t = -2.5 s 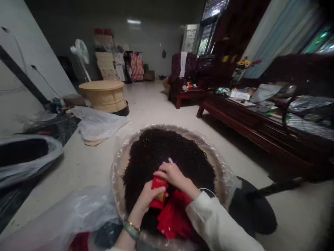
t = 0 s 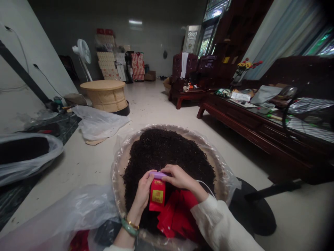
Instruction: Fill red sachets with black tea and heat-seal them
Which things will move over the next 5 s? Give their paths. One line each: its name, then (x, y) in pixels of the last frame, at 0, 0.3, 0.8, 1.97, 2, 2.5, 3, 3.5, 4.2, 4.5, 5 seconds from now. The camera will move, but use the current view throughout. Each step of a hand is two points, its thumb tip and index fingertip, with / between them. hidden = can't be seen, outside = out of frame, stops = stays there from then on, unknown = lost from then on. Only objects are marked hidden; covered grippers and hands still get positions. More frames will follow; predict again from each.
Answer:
red sachet with gold label: (158, 195) (157, 194) (158, 195) (155, 194) (155, 194) (156, 196) (61, 245) hidden hidden hidden hidden
purple hair straightener sealer: (166, 176) (166, 176) (166, 177) (170, 170) (170, 171) (174, 176) stops
left hand: (155, 173)/(157, 172) (155, 173)/(157, 172) (155, 173)/(157, 172) (156, 175)/(156, 175) (155, 174)/(156, 175) (157, 175)/(157, 180) (145, 176)/(152, 175) (148, 175)/(150, 174) (145, 174)/(147, 172) (157, 183)/(158, 175) (157, 181)/(158, 174)
right hand: (161, 178)/(157, 175) (161, 178)/(158, 176) (161, 179)/(158, 177) (168, 171)/(166, 164) (168, 171)/(166, 164) (157, 177)/(163, 182) (142, 180)/(137, 179) (159, 205)/(157, 210) (162, 173)/(158, 174) (167, 170)/(158, 163) (160, 170)/(157, 164)

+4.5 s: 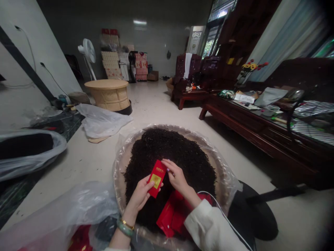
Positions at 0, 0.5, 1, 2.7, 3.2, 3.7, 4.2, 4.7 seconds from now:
red sachet with gold label: (157, 178) (156, 178) (156, 180) (151, 180) (135, 175) (137, 177) (139, 177) (141, 177)
left hand: (158, 182)/(159, 174) (158, 180)/(159, 173) (158, 180)/(158, 173) (146, 184)/(151, 171) (138, 176)/(134, 166) (141, 179)/(137, 169) (142, 179)/(137, 169) (143, 179)/(136, 165)
right hand: (168, 169)/(159, 162) (161, 169)/(158, 163) (160, 167)/(162, 166) (152, 167)/(143, 179) (142, 201)/(139, 190) (138, 229)/(132, 211) (140, 226)/(137, 211) (143, 218)/(139, 207)

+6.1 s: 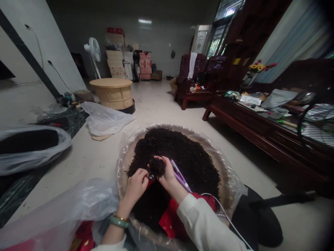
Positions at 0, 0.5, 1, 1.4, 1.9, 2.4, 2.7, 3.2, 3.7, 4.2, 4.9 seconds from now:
red sachet with gold label: (150, 181) (152, 180) (148, 179) (143, 177) (143, 180) (150, 176) (149, 178) (150, 179) (151, 178) (151, 183) (152, 186)
handful of black tea leaves: (157, 167) (154, 169) (148, 169) hidden hidden hidden hidden hidden hidden hidden hidden
left hand: (143, 177)/(148, 178) (144, 176)/(149, 176) (144, 173)/(148, 170) (142, 175)/(145, 170) (144, 184)/(143, 162) (150, 178)/(148, 167) (151, 178)/(148, 170) (150, 181)/(148, 170) (152, 179)/(147, 168) (155, 183)/(153, 174) (156, 186)/(154, 176)
right hand: (161, 156)/(156, 157) (158, 159)/(151, 162) (150, 172)/(145, 164) (147, 179)/(146, 174) (145, 185)/(146, 182) (149, 175)/(149, 179) (150, 174)/(150, 179) (150, 185)/(150, 180) (154, 172)/(154, 177) (155, 178)/(153, 178) (155, 183)/(156, 183)

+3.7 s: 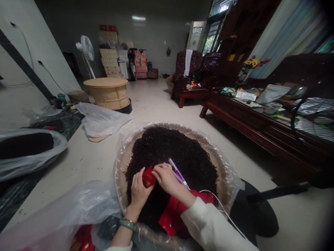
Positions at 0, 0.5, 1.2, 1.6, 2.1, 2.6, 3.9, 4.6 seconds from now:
purple hair straightener sealer: (177, 174) (177, 174) (177, 174) (177, 174) (177, 174) (177, 174) (166, 173) (165, 174)
red sachet with gold label: (149, 178) (149, 183) (151, 186) (152, 188) (153, 191) (156, 195) stops
left hand: (150, 178)/(145, 168) (154, 183)/(151, 174) (155, 186)/(152, 176) (156, 185)/(153, 176) (161, 187)/(159, 181) (166, 190)/(162, 181) (166, 185)/(162, 180) (168, 187)/(162, 182)
right hand: (152, 172)/(152, 177) (153, 178)/(151, 178) (153, 183)/(154, 183) (154, 181)/(152, 179) (150, 178)/(152, 180) (147, 176)/(155, 177) (161, 176)/(159, 170) (159, 175)/(159, 176)

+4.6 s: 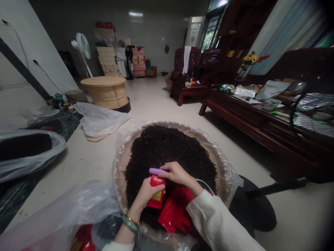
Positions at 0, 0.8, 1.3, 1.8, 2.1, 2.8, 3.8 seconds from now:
purple hair straightener sealer: (163, 173) (165, 175) (166, 175) (166, 176) (166, 176) (172, 168) (176, 174)
red sachet with gold label: (156, 192) (154, 194) (155, 194) (154, 194) (154, 194) (152, 194) (78, 234)
left hand: (167, 186)/(161, 181) (155, 171)/(157, 171) (156, 171)/(157, 172) (156, 171)/(158, 172) (156, 171)/(157, 171) (154, 169)/(158, 175) unknown
right hand: (158, 174)/(158, 176) (158, 177)/(156, 174) (158, 177)/(156, 176) (158, 177)/(156, 176) (158, 177)/(157, 177) (167, 169)/(167, 163) (141, 175)/(135, 176)

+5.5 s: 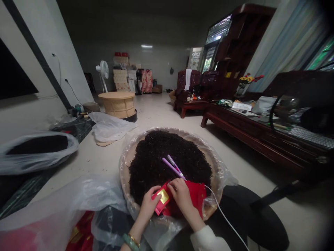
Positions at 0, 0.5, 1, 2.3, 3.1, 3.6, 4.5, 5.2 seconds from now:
red sachet with gold label: (162, 198) (161, 182) (156, 187) (132, 176) (138, 179) (144, 176) (149, 173) (148, 174)
handful of black tea leaves: hidden hidden hidden hidden hidden (157, 163) (150, 165) hidden
left hand: (162, 195)/(161, 188) (156, 183)/(157, 183) (146, 178)/(153, 178) (136, 177)/(129, 173) (141, 179)/(134, 172) (146, 178)/(141, 170) (152, 174)/(146, 166) (148, 176)/(147, 167)
right hand: (170, 184)/(168, 187) (168, 181)/(167, 183) (157, 194)/(150, 186) (138, 191)/(138, 175) (147, 191)/(145, 184) (154, 153)/(155, 155) (151, 155)/(146, 159) (148, 173)/(148, 176)

